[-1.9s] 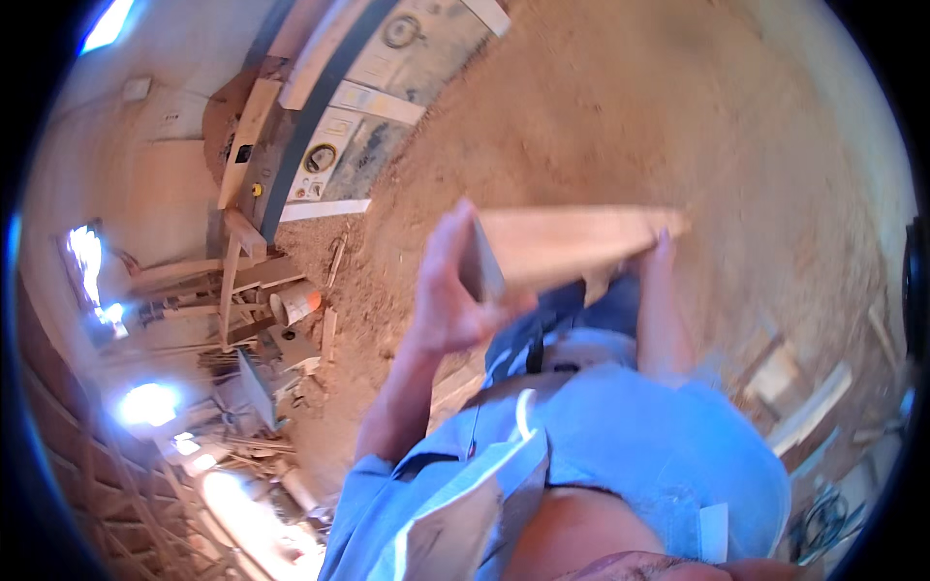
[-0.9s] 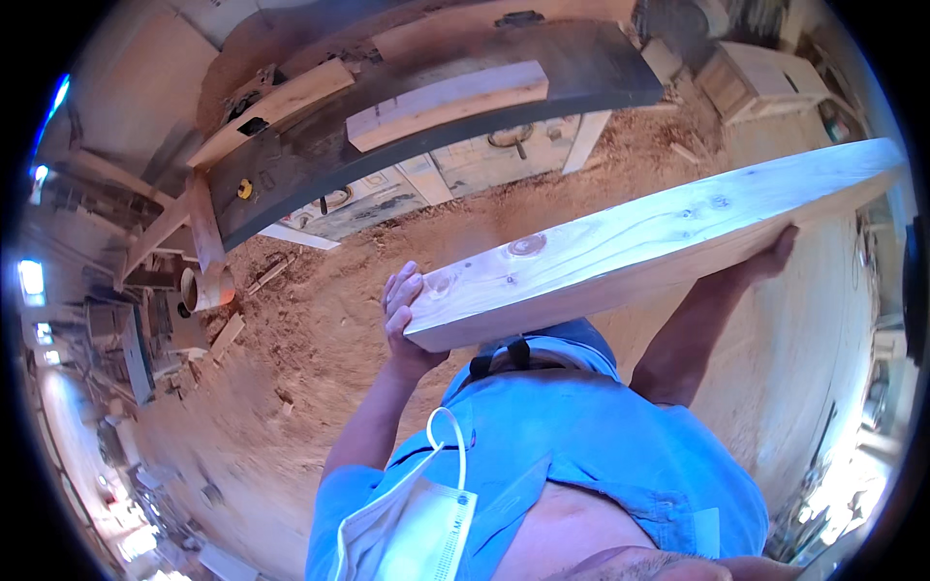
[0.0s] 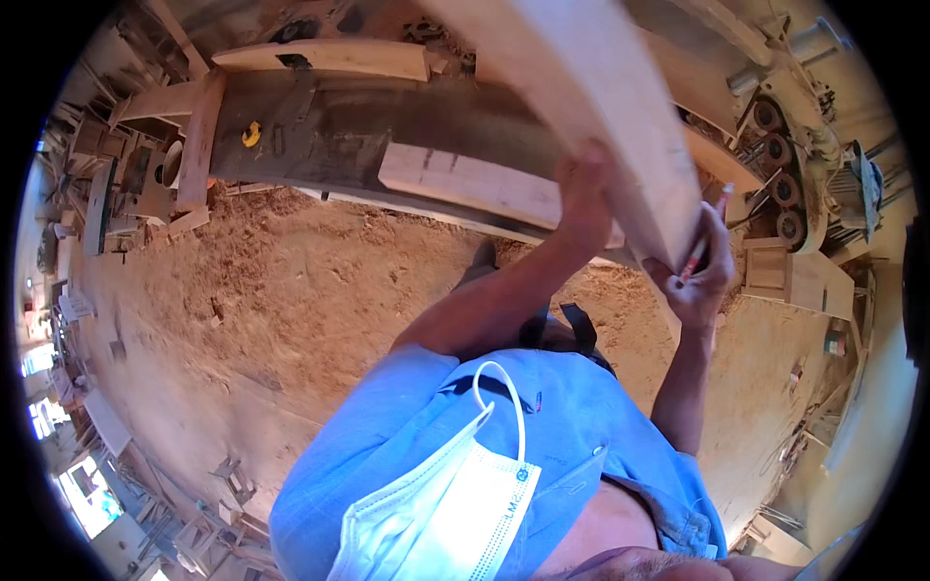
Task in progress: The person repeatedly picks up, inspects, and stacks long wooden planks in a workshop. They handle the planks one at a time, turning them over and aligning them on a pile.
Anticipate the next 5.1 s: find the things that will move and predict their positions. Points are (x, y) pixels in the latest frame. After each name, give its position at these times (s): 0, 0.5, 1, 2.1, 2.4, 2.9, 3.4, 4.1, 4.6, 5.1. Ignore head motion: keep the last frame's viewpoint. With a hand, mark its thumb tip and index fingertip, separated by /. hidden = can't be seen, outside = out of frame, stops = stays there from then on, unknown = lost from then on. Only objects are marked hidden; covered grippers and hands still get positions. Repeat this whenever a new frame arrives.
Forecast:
long thick wooden plank: (618, 109) (558, 149) (567, 156) (582, 177) (581, 162) (568, 151) stops
red pencil: (705, 237) (641, 150) (636, 139) (619, 152) (631, 150) (652, 211) (649, 162) (663, 165) (655, 167) (693, 178)
left hand: (587, 141)/(609, 127) (513, 130)/(533, 122) (532, 138)/(544, 136) (545, 163)/(566, 126) (545, 151)/(563, 112) (541, 146)/(553, 111) (531, 185)/(525, 164) (530, 183)/(524, 170) stops
right hand: (653, 257)/(703, 206) (630, 191)/(629, 137) (635, 169)/(626, 127) (618, 170)/(617, 156) (624, 161)/(630, 149) (638, 203)/(640, 198) (644, 152)/(637, 150) (654, 159)/(648, 159) (647, 160)/(640, 160) (686, 172)/(681, 172)

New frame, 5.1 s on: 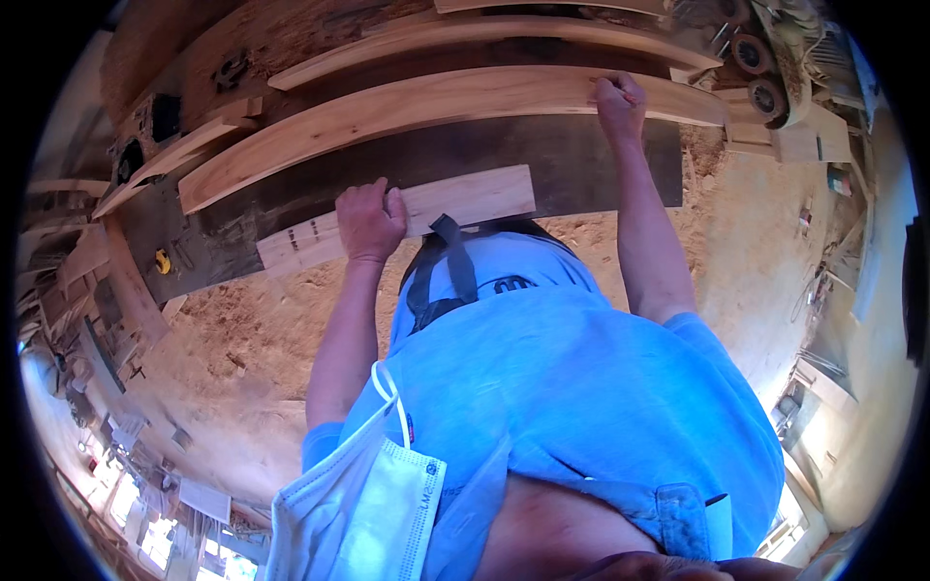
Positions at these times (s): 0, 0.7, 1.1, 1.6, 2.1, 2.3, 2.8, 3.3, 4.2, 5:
long thick wooden plank: (448, 94) (448, 94) (448, 94) (448, 94) (448, 94) (448, 94) (448, 94) (438, 93) (426, 92) (411, 133)
red pencil: (615, 86) (612, 93) (616, 87) (622, 96) (619, 97) (611, 125) (530, 215) (480, 309) (411, 378) (408, 357)
left hand: (396, 194)/(387, 182) (389, 191)/(383, 184) (385, 191)/(379, 185) (386, 191)/(379, 184) (391, 188)/(386, 187) (396, 189)/(388, 188) (351, 195)/(337, 160) (342, 139)/(359, 83) (312, 163)/(320, 102) (296, 199)/(308, 143)
right hand: (602, 81)/(596, 81) (601, 87)/(592, 88) (605, 84)/(599, 87) (603, 89)/(596, 89) (601, 91)/(597, 90) (598, 117)/(594, 111) (520, 200)/(530, 185) (475, 295)/(484, 285) (408, 369)/(414, 365) (400, 350)/(409, 345)

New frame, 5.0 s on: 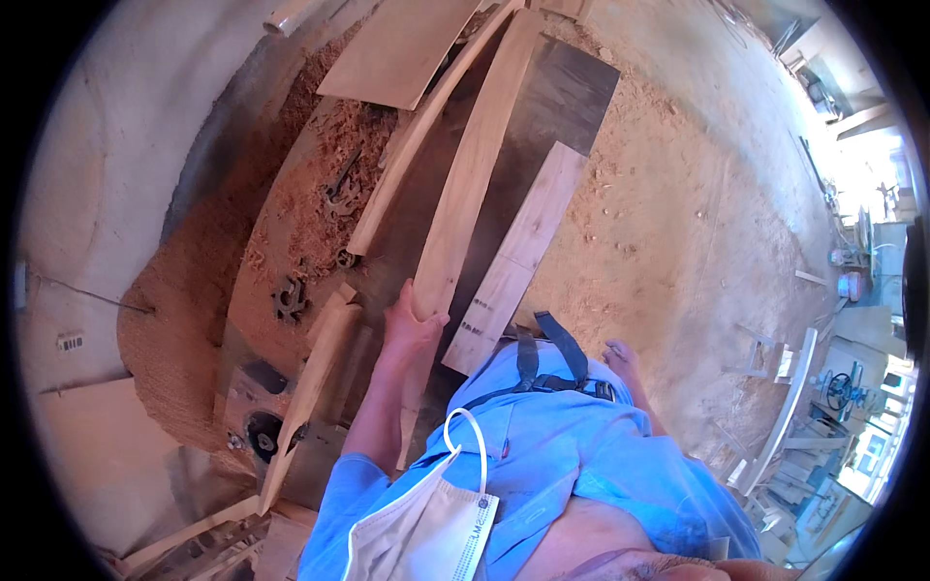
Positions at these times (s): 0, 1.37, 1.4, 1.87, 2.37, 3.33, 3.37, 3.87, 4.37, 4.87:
long thick wooden plank: (458, 218) (451, 291) (450, 293) (453, 273) (461, 252) (444, 249) (443, 250) (445, 252) (438, 234) (443, 210)
left hand: (443, 319)/(407, 284) (387, 355)/(367, 348) (383, 362)/(364, 355) (394, 427)/(355, 429) (410, 436)/(366, 438) (425, 354)/(394, 323) (427, 351)/(396, 320) (432, 346)/(401, 311) (407, 346)/(376, 303) (401, 347)/(376, 300)
right hand: (607, 355)/(608, 346) (618, 372)/(619, 364) (617, 370)/(618, 362) (616, 326)/(612, 319) (623, 326)/(621, 320) (626, 344)/(624, 337) (627, 347)/(626, 340) (617, 363)/(616, 356) (599, 355)/(598, 346) (601, 361)/(600, 352)

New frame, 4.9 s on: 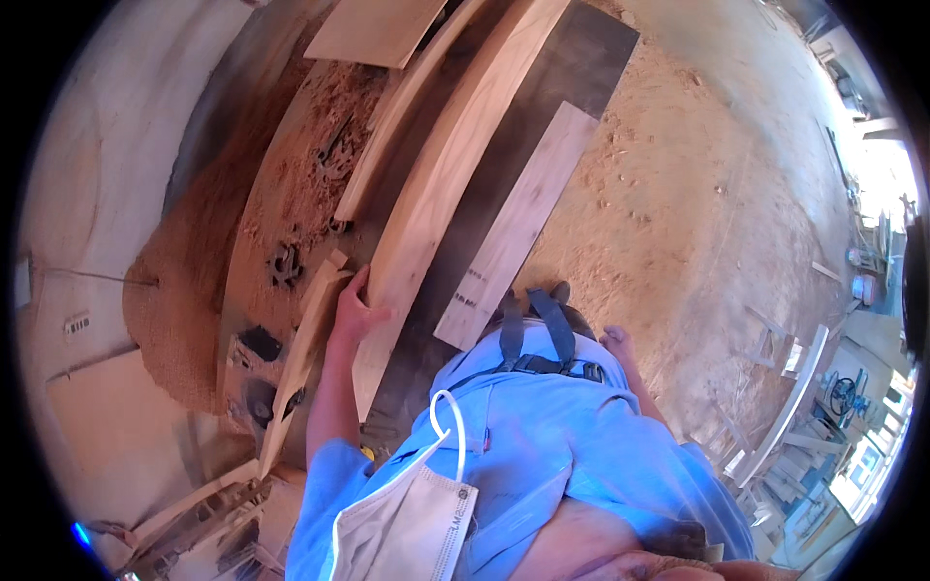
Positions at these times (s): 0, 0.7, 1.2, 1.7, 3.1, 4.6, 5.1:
long thick wooden plank: (443, 171) (443, 214) (465, 181) (455, 202) (417, 255) (448, 217) (435, 238)
left hand: (395, 315)/(371, 265) (421, 316)/(389, 276) (425, 316)/(394, 279) (428, 311)/(397, 279) (387, 415)/(351, 409) (341, 402)/(367, 403) (339, 393)/(322, 393)
right hand: (606, 336)/(606, 327) (617, 336)/(616, 326) (614, 338)/(613, 327) (620, 337)/(621, 328) (627, 344)/(624, 336) (580, 354)/(582, 344) (581, 346)/(581, 337)

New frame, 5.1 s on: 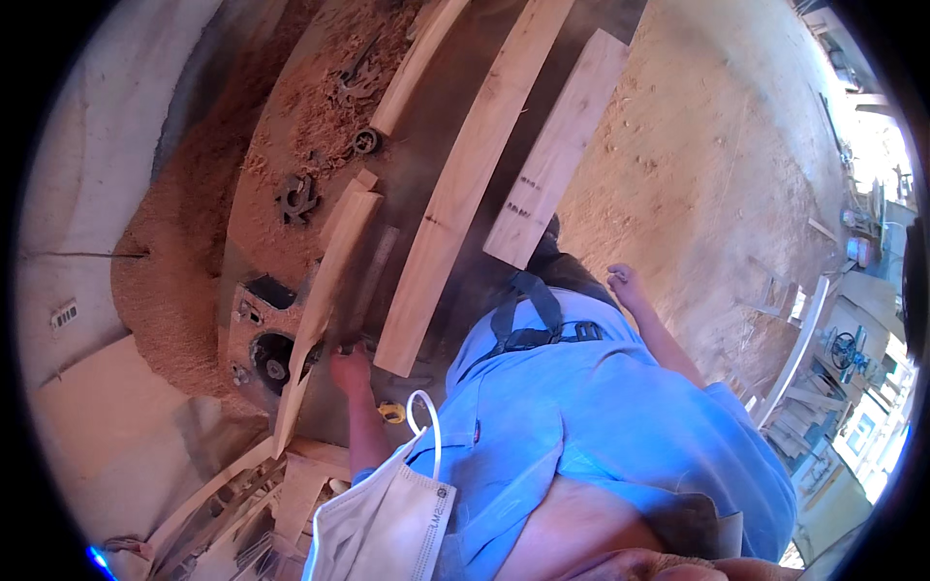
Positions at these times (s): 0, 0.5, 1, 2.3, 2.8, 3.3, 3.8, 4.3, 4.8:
long thick wooden plank: (468, 167) (468, 167) (477, 132) (440, 102) stops
metal try square: (369, 290) (349, 339) (356, 346) hidden hidden hidden hidden hidden hidden
left hand: (359, 346)/(339, 349) (347, 383)/(331, 384) (439, 306)/(405, 274) (575, 311)/(576, 285) (719, 306)/(721, 288) (765, 374)/(768, 360) (745, 419)/(744, 406) (748, 414)/(747, 399) (750, 398)/(742, 388)
right hand: (610, 279)/(610, 269) (608, 285)/(608, 275) (610, 289)/(610, 280) (628, 412)/(627, 408) (672, 435)/(672, 433) (712, 431)/(713, 431) (754, 412)/(764, 411) (750, 408)/(761, 406) (756, 387)/(753, 381)

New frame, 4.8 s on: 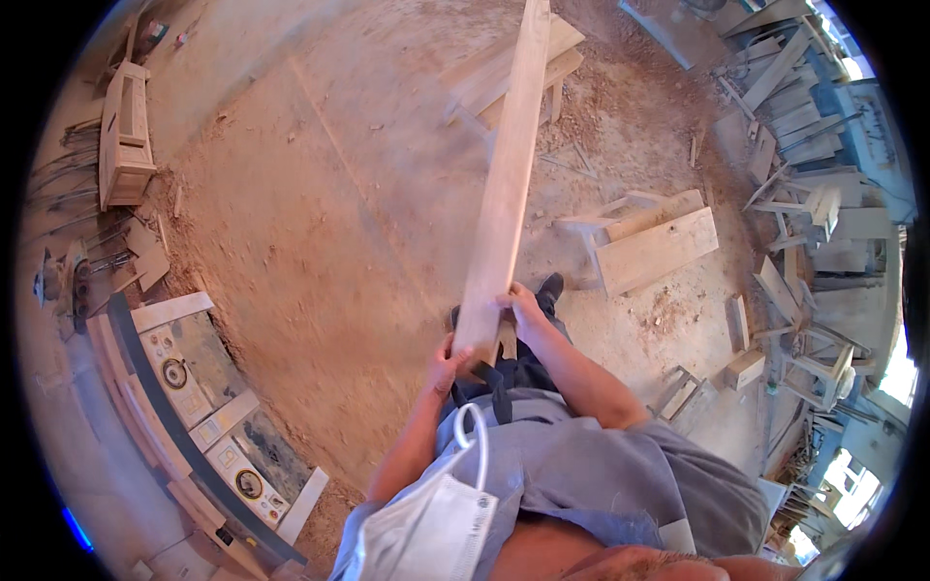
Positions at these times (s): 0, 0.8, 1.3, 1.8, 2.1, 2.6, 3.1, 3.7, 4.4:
long thick wooden plank: (509, 174) (434, 197) (397, 186) (351, 164) (342, 132) outside outside outside (303, 24)
left hand: (470, 348)/(464, 335) (377, 325)/(381, 308) (346, 254)/(334, 238) (282, 230)/(258, 212) (248, 180)/(224, 161) (264, 9)/(258, 6) (296, 94)/(304, 107) (280, 115)/(314, 127) (211, 178)/(216, 156)
right hand: (496, 300)/(496, 288) (429, 208)/(429, 210) (377, 139)/(377, 149) (321, 128)/(326, 139) (317, 97)/(316, 108) (313, 27)/(318, 9) (292, 1)/outside outside outside

